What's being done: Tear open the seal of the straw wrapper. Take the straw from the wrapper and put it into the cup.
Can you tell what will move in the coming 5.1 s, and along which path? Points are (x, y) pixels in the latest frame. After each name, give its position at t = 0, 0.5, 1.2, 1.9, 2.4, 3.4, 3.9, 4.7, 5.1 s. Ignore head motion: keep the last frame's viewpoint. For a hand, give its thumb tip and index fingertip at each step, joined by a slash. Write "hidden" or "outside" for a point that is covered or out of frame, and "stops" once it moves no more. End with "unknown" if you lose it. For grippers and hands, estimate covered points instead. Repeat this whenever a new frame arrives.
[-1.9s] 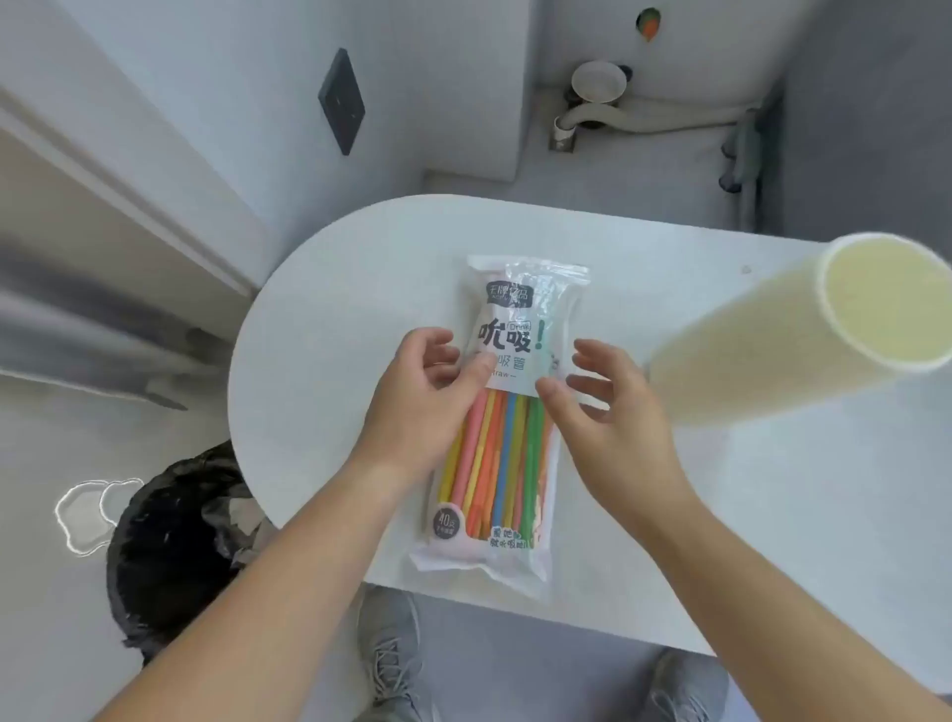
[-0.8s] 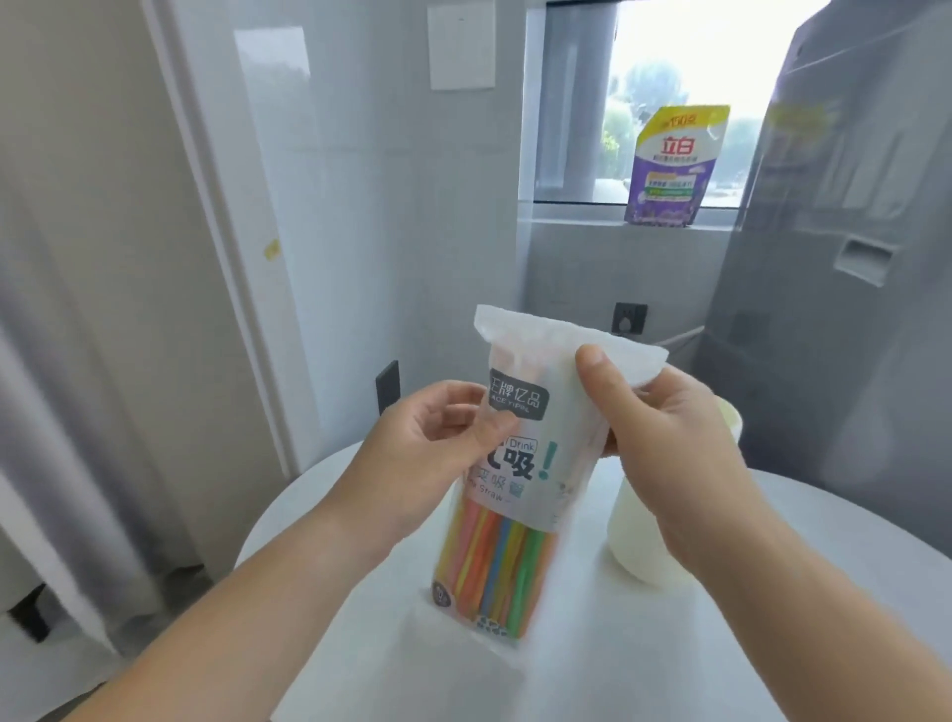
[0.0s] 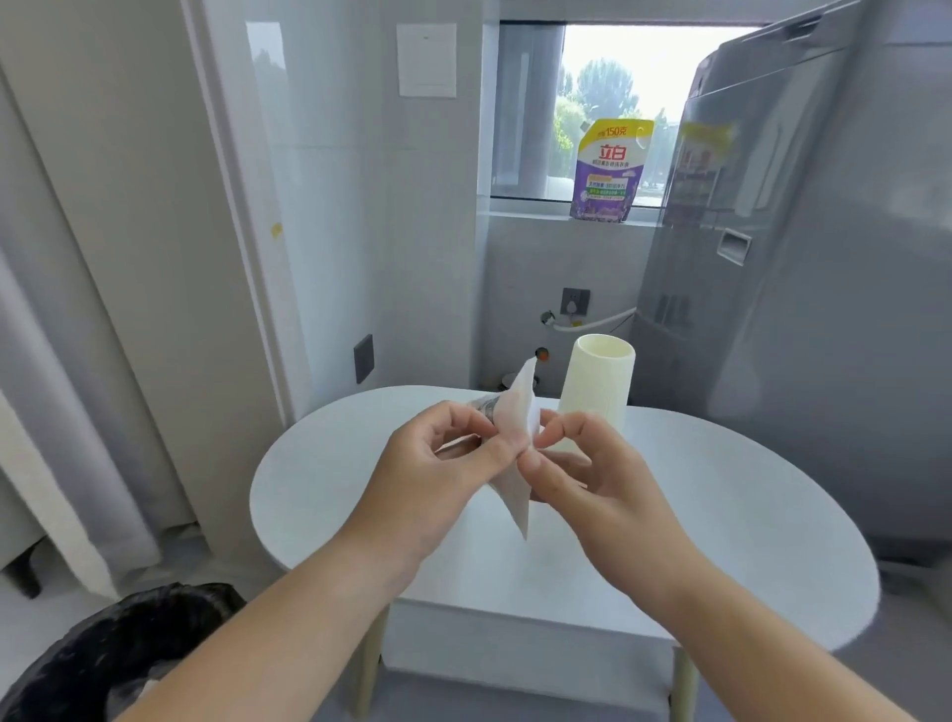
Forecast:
plastic straw wrapper: (509, 424) (499, 438) (504, 441) (505, 442) (500, 446) (514, 453) (502, 433) (523, 357) (468, 377)
left hand: (520, 435)/(497, 445) (509, 443)/(488, 450) (514, 449)/(495, 451) (519, 456)/(514, 459) (500, 456)/(506, 463) (501, 460)/(501, 472) (474, 422)/(535, 486) (590, 406)/(564, 360) (548, 418)/(537, 393)
right hand: (521, 449)/(536, 457) (521, 457)/(512, 478) (536, 450)/(523, 466) (524, 450)/(500, 473) (506, 467)/(508, 483) (550, 442)/(559, 459) (591, 415)/(588, 422) (635, 457)/(586, 449) (613, 446)/(586, 446)

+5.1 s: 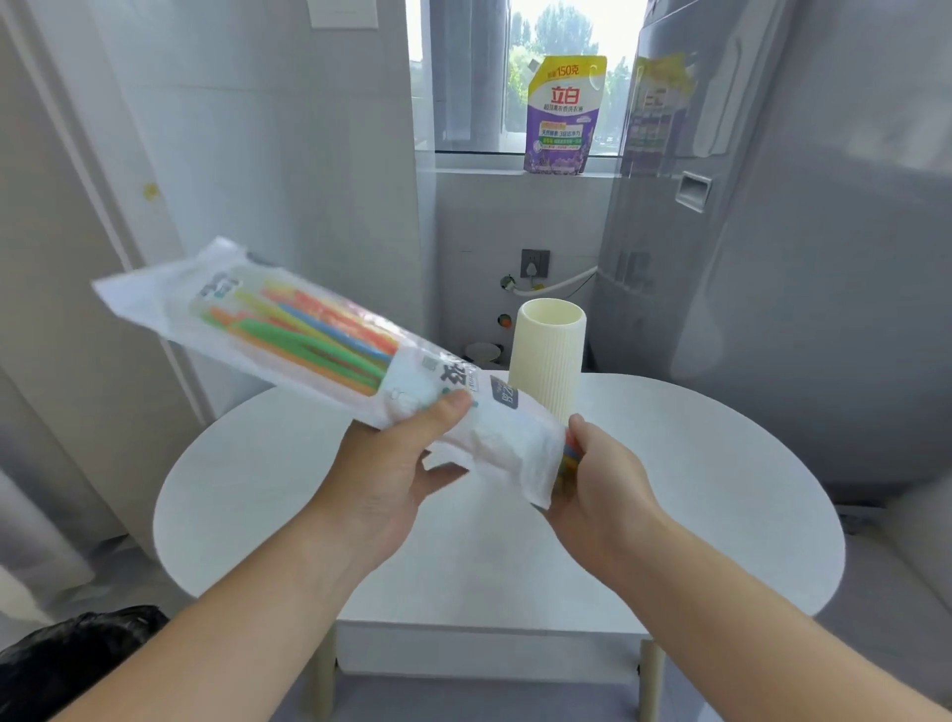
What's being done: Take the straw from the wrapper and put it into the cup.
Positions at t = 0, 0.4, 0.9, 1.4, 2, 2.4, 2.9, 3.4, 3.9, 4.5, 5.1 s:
plastic straw wrapper: (364, 365) (310, 413) (302, 420) (291, 424) (283, 425) (272, 425) (286, 427) (271, 432) (258, 428) (285, 427) (346, 421)
large bunch of multicolored straws: hidden (501, 429) (519, 423) (519, 419) (516, 417) (520, 402) (536, 392) (547, 377) (593, 347) (683, 344) (728, 243)
left hand: (476, 405)/(466, 374) (394, 401)/(398, 383) (389, 401)/(391, 384) (376, 398)/(381, 382) (369, 397)/(372, 383) (360, 394)/(368, 384) (372, 398)/(379, 385) (354, 395)/(360, 386) (335, 386)/(350, 381) (356, 380)/(367, 381) (418, 393)/(424, 388)
right hand: (560, 426)/(530, 429) (510, 415)/(506, 409) (555, 408)/(551, 418) (568, 393)/(556, 400) (554, 398)/(557, 396) (575, 373)/(578, 385) (531, 357)/(532, 375) (562, 343)/(561, 356) (622, 306)/(626, 323) (717, 300)/(709, 314) (758, 196)/(778, 214)

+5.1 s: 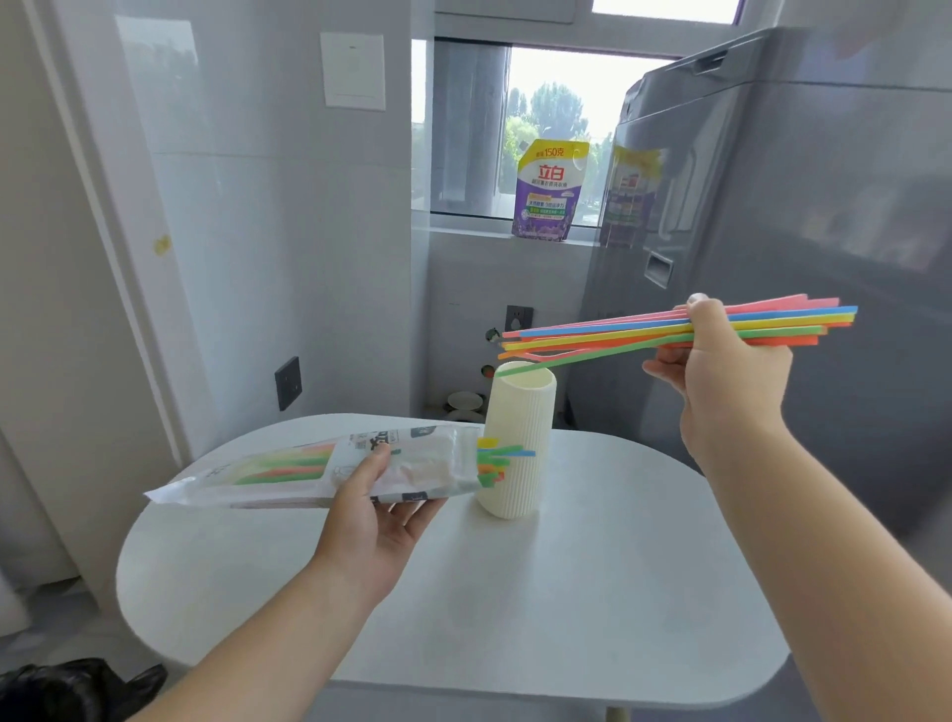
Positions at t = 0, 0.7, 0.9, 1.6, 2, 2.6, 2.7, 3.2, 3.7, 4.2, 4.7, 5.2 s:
plastic straw wrapper: (327, 469) (353, 469) (351, 470) (344, 468) (327, 467) (323, 465) (331, 462) (328, 454) (318, 462) (316, 464) (295, 466) (294, 463)
large bunch of multicolored straws: (672, 330) (660, 303) (639, 299) (541, 350) (530, 370) stops
bunch of pink, green, blue and yellow straws: hidden hidden hidden hidden hidden hidden hidden (519, 498) (516, 489) (513, 490) (513, 471) (513, 465)
left hand: (398, 445)/(405, 440) (427, 450)/(430, 442) (425, 450)/(430, 443) (416, 451)/(421, 441) (401, 447)/(405, 438) (398, 448)/(401, 434) (404, 452)/(407, 434) (412, 454)/(412, 435) (401, 453)/(400, 434) (398, 453)/(399, 437) (380, 450)/(382, 438) (378, 444)/(384, 430)
right hand: (699, 291)/(715, 307) (674, 261)/(689, 275) (649, 261)/(662, 269) (530, 315)/(545, 327) (505, 331)/(542, 345) (576, 424)/(555, 456) (562, 448)/(532, 488) (526, 474)/(511, 492) (517, 463)/(514, 464) (517, 458)/(517, 467) (545, 453)/(539, 460) (545, 444)/(542, 455)

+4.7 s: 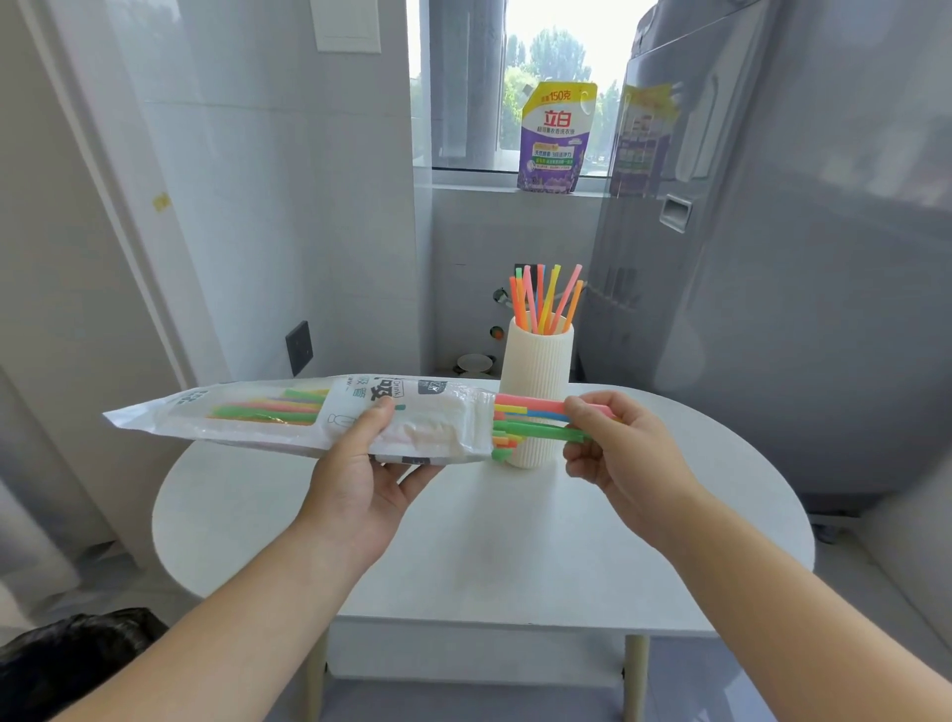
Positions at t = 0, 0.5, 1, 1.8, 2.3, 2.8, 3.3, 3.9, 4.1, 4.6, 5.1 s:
plastic straw wrapper: (315, 418) (313, 415) (321, 414) (321, 430) (317, 430) (307, 428) (302, 429) (292, 428) (292, 428) (309, 426) (305, 427)
bunch of pink, green, blue and yellow straws: (533, 418) (532, 412) (539, 405) (534, 368) (532, 361) (554, 349) (575, 348) (593, 346) (602, 346) (634, 349) (635, 355)
left hand: (399, 401)/(400, 389) (397, 394)/(401, 382) (402, 395)/(408, 381) (386, 393)/(396, 391) (384, 390)/(394, 387) (374, 389)/(385, 386) (375, 391)/(382, 388) (366, 389)/(372, 383) (364, 387)/(372, 383) (378, 386)/(384, 380) (373, 384)/(382, 382)
right hand: (564, 399)/(558, 406) (565, 389)/(561, 402) (544, 383)/(529, 387) (570, 343)/(557, 358) (564, 340)/(550, 344) (604, 317)/(588, 324) (630, 314)/(619, 327) (661, 314)/(654, 324) (675, 313)/(667, 323) (711, 322)/(702, 331) (714, 328)/(708, 337)

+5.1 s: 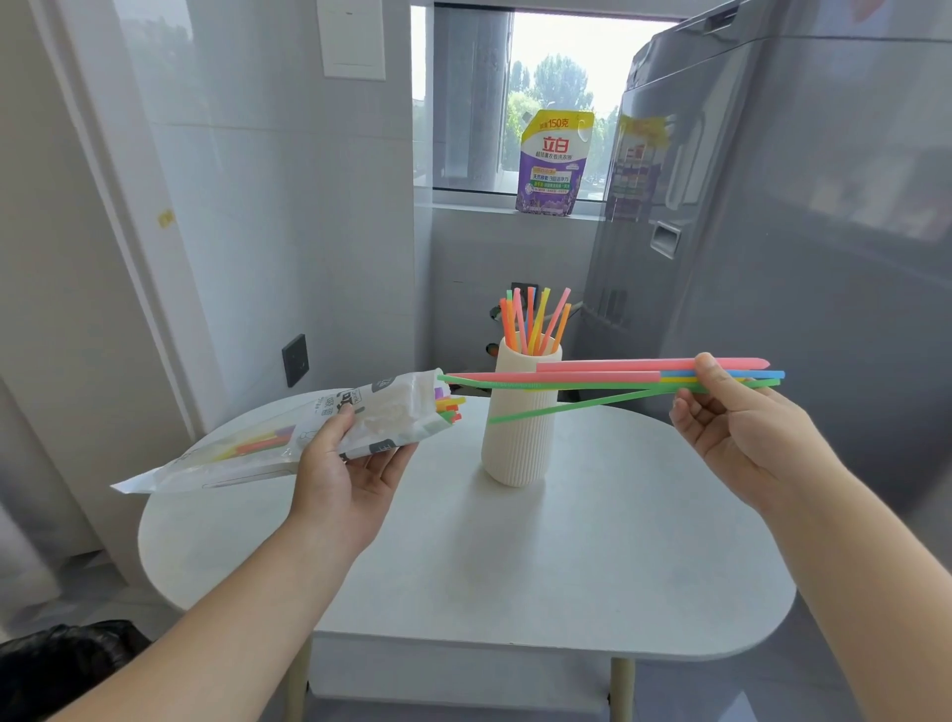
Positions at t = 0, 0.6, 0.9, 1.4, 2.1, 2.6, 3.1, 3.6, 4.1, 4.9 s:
plastic straw wrapper: (295, 441) (326, 441) (341, 441) (347, 439) stops
bunch of pink, green, blue and yellow straws: (619, 378) (693, 350) (707, 348) (689, 291) (604, 231) (583, 216) (588, 209) (573, 223) (562, 276) (536, 337)
left hand: (363, 400)/(373, 397) (393, 409)/(401, 408) (409, 413)/(416, 410) (420, 420)/(425, 413) stops
right hand: (694, 353)/(688, 363) (773, 328)/(765, 338) (783, 319)/(779, 329) (744, 241)/(751, 255) (616, 156)/(633, 160) (591, 145)/(609, 150) (589, 145)/(608, 152) (567, 168)/(585, 172) (557, 223)/(576, 222) (517, 281)/(530, 243)

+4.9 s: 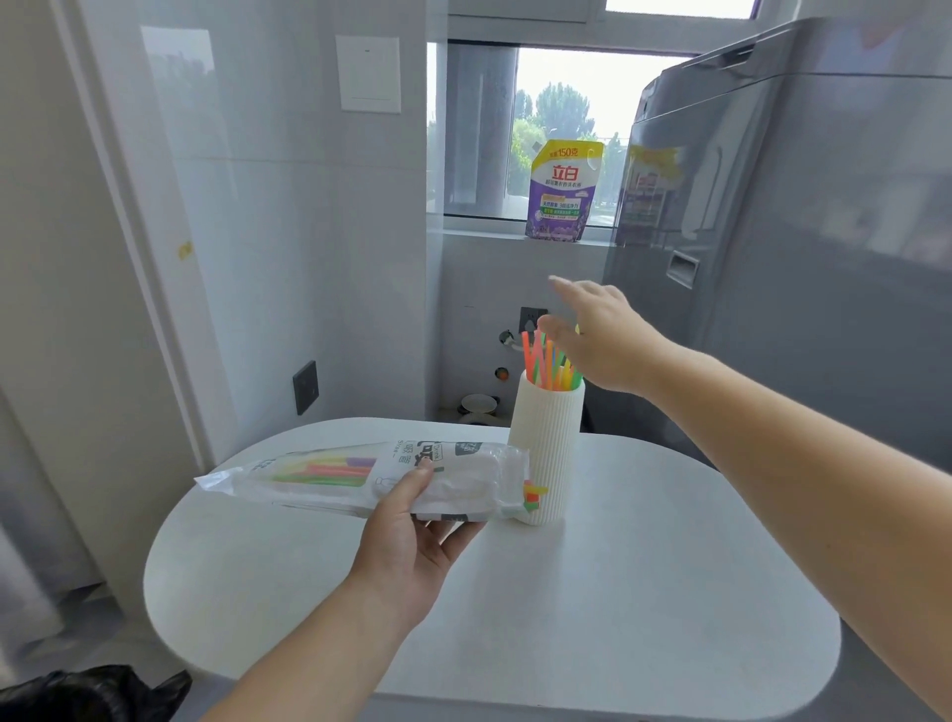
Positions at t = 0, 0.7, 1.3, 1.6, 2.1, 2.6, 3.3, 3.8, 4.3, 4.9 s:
plastic straw wrapper: (370, 479) (417, 437) (373, 456) (372, 470) (368, 473) (352, 476) (355, 472) (349, 471) (333, 478) (329, 475)
bunch of purple, yellow and orange straws: hidden hidden (560, 494) (554, 490) (556, 487) (553, 472) (559, 464) (565, 454) (611, 409) (685, 334)
left hand: (441, 465)/(442, 452) (487, 473)/(485, 436) (451, 463)/(445, 435) (448, 465)/(447, 450) (444, 465)/(446, 447) (431, 460)/(436, 444) (434, 458)/(438, 442) (427, 456)/(432, 441) (409, 456)/(413, 445) (406, 455)/(407, 445)
right hand: (541, 316)/(552, 277) (591, 495)/(532, 502) (575, 477)/(544, 498) (562, 464)/(548, 475) (569, 466)/(558, 477) (590, 460)/(591, 485) (594, 457)/(583, 456) (618, 431)/(598, 443) (687, 366)/(667, 382) (775, 273)/(751, 300)

